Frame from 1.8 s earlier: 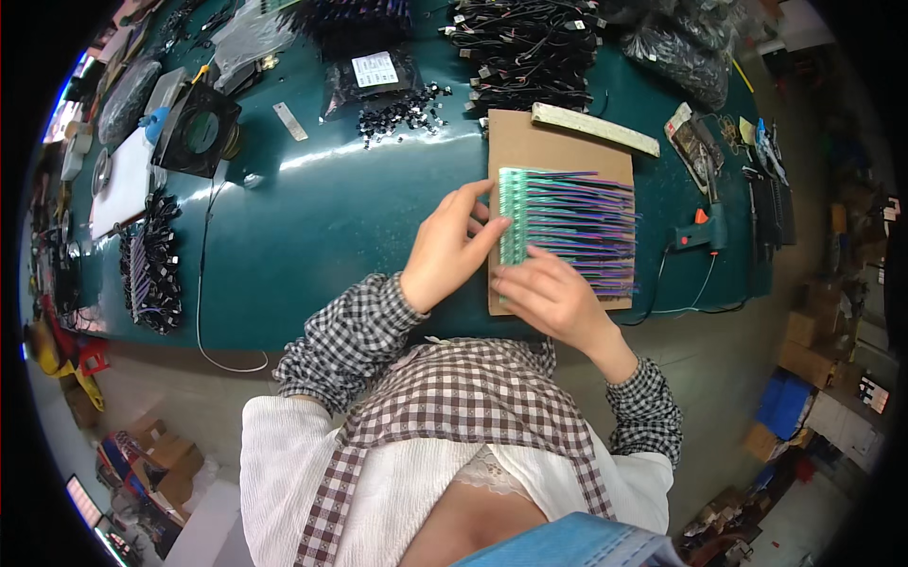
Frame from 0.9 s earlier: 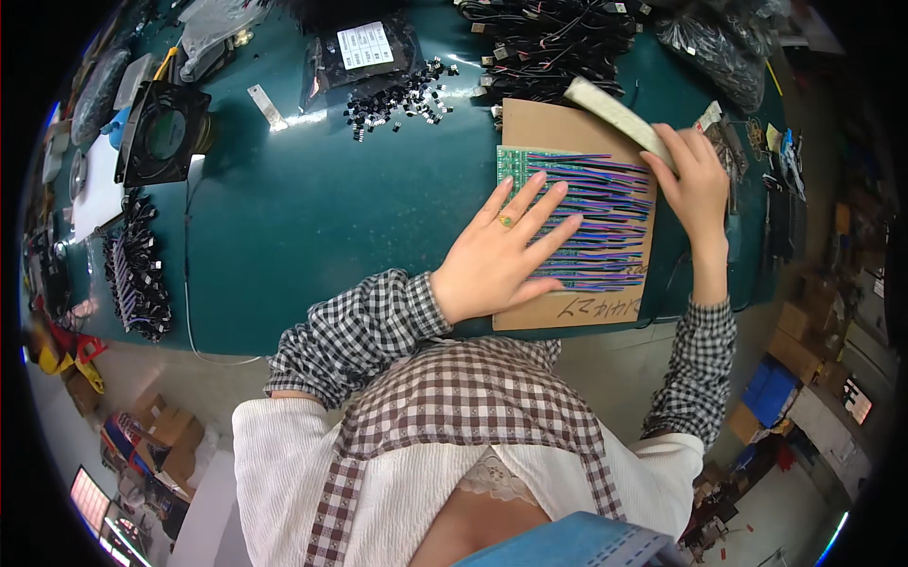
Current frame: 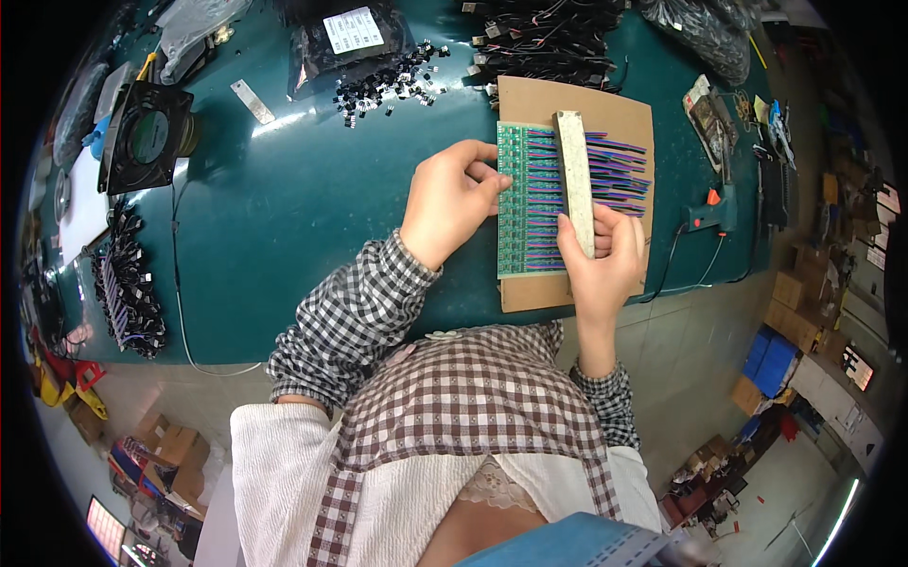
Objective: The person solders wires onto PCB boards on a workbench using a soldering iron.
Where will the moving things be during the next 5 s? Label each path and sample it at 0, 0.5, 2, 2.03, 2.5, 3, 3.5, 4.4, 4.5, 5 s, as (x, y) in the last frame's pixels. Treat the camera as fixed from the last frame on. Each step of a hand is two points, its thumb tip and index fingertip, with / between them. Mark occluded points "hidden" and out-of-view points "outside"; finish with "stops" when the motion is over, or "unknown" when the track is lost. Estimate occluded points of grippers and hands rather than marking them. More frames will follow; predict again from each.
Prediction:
teal soldering gun with orange trigger: (725, 210) (725, 210) (839, 426) (843, 434) (778, 311) (689, 257) (665, 260) (663, 272) (668, 276) (700, 270)
small black three-legged component: hidden hidden hidden hidden hidden hidden (569, 219) (494, 135) (495, 137) (502, 130)
left hand: (503, 181)/(497, 159) (504, 184)/(493, 173) (443, 99)/(454, 93) (447, 101)/(459, 97) (498, 158)/(514, 152) (496, 149)/(504, 146) (547, 241)/(552, 205) (491, 140)/(489, 144) (490, 141)/(488, 145) (499, 139)/(494, 142)
right hand: (568, 221)/(593, 212) (572, 220)/(596, 212) (859, 426)/(865, 411) (861, 429)/(867, 413) (750, 302)/(763, 261) (646, 250)/(654, 220) (583, 229)/(620, 209) (637, 272)/(622, 242) (647, 276)/(627, 246) (703, 278)/(673, 252)

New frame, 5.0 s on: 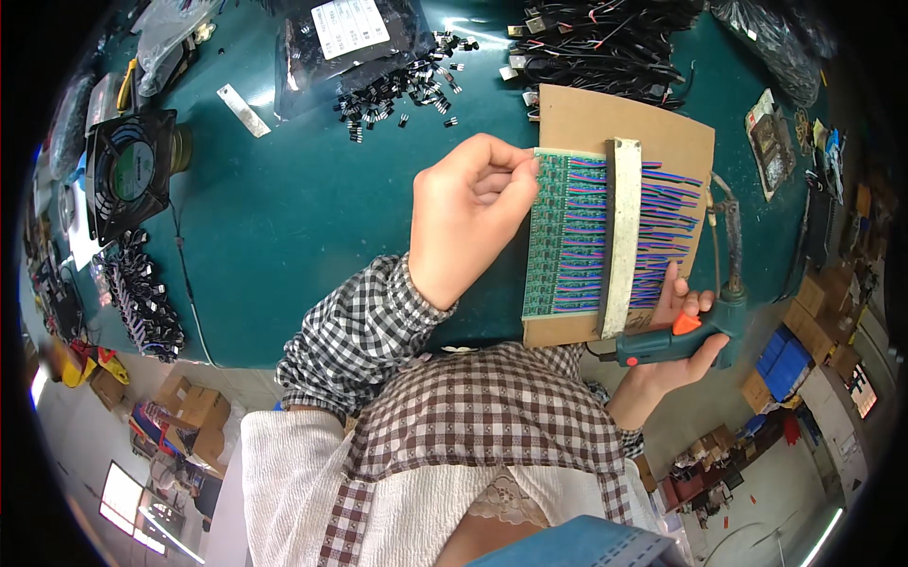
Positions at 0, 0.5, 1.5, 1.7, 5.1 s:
teal soldering gun with orange trigger: (726, 323) (697, 345) (667, 338) (664, 336) (655, 327)
right hand: (728, 340)/(704, 304) (672, 367)/(667, 312) (635, 348)/(635, 299) (630, 344)/(632, 297) (614, 333)/(614, 311)

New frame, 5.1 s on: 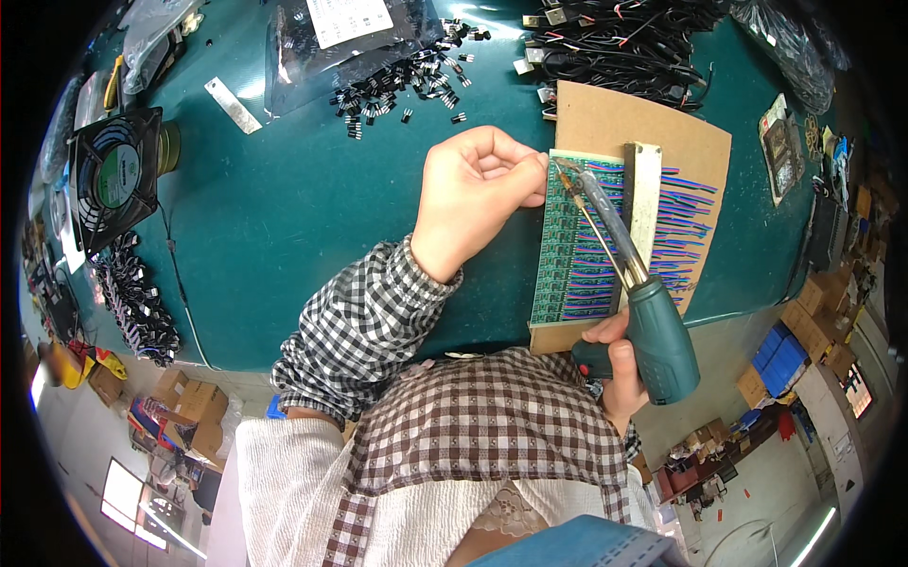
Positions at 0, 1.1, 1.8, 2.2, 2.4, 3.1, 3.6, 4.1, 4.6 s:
teal soldering gun with orange trigger: (660, 337) (681, 352) (790, 288) (773, 334) (716, 347) (660, 333) (656, 331) stops
small black three-legged component: hidden (518, 164) (469, 148) (516, 143) (519, 145) stops
right hand: (619, 343)/(619, 319) (647, 364)/(636, 333) (783, 271)/(775, 260) (763, 320)/(759, 296) (700, 354)/(694, 306) (626, 339)/(627, 292) (618, 337)/(620, 291) stops

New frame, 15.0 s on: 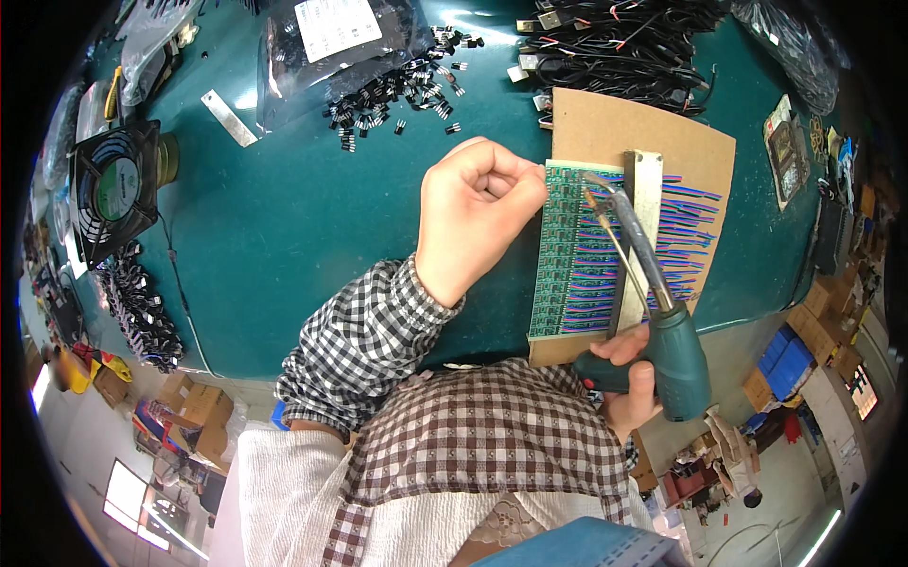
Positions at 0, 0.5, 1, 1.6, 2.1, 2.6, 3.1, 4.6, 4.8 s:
teal soldering gun with orange trigger: (678, 360) (700, 363) (702, 368) (700, 360) (697, 360) (696, 367) (697, 365) (676, 261) (712, 325)
small black three-legged component: hidden hidden (456, 126) (532, 172) (519, 181) (532, 213) (539, 187) (544, 182) (542, 179)
left hand: (535, 176)/(528, 181) (425, 156)/(426, 128) (447, 129)/(436, 121) (522, 177)/(522, 170) (504, 196)/(516, 171) (513, 206)/(530, 202) (525, 195)/(528, 182) (535, 187)/(536, 184) (537, 185)/(537, 185)
right hand: (643, 370)/(636, 334) (676, 376)/(667, 332) (681, 379)/(672, 334) (679, 373)/(663, 328) (676, 372)/(660, 331) (674, 378)/(664, 335) (676, 377)/(664, 332) (673, 295)/(621, 232) (701, 366)/(667, 298)

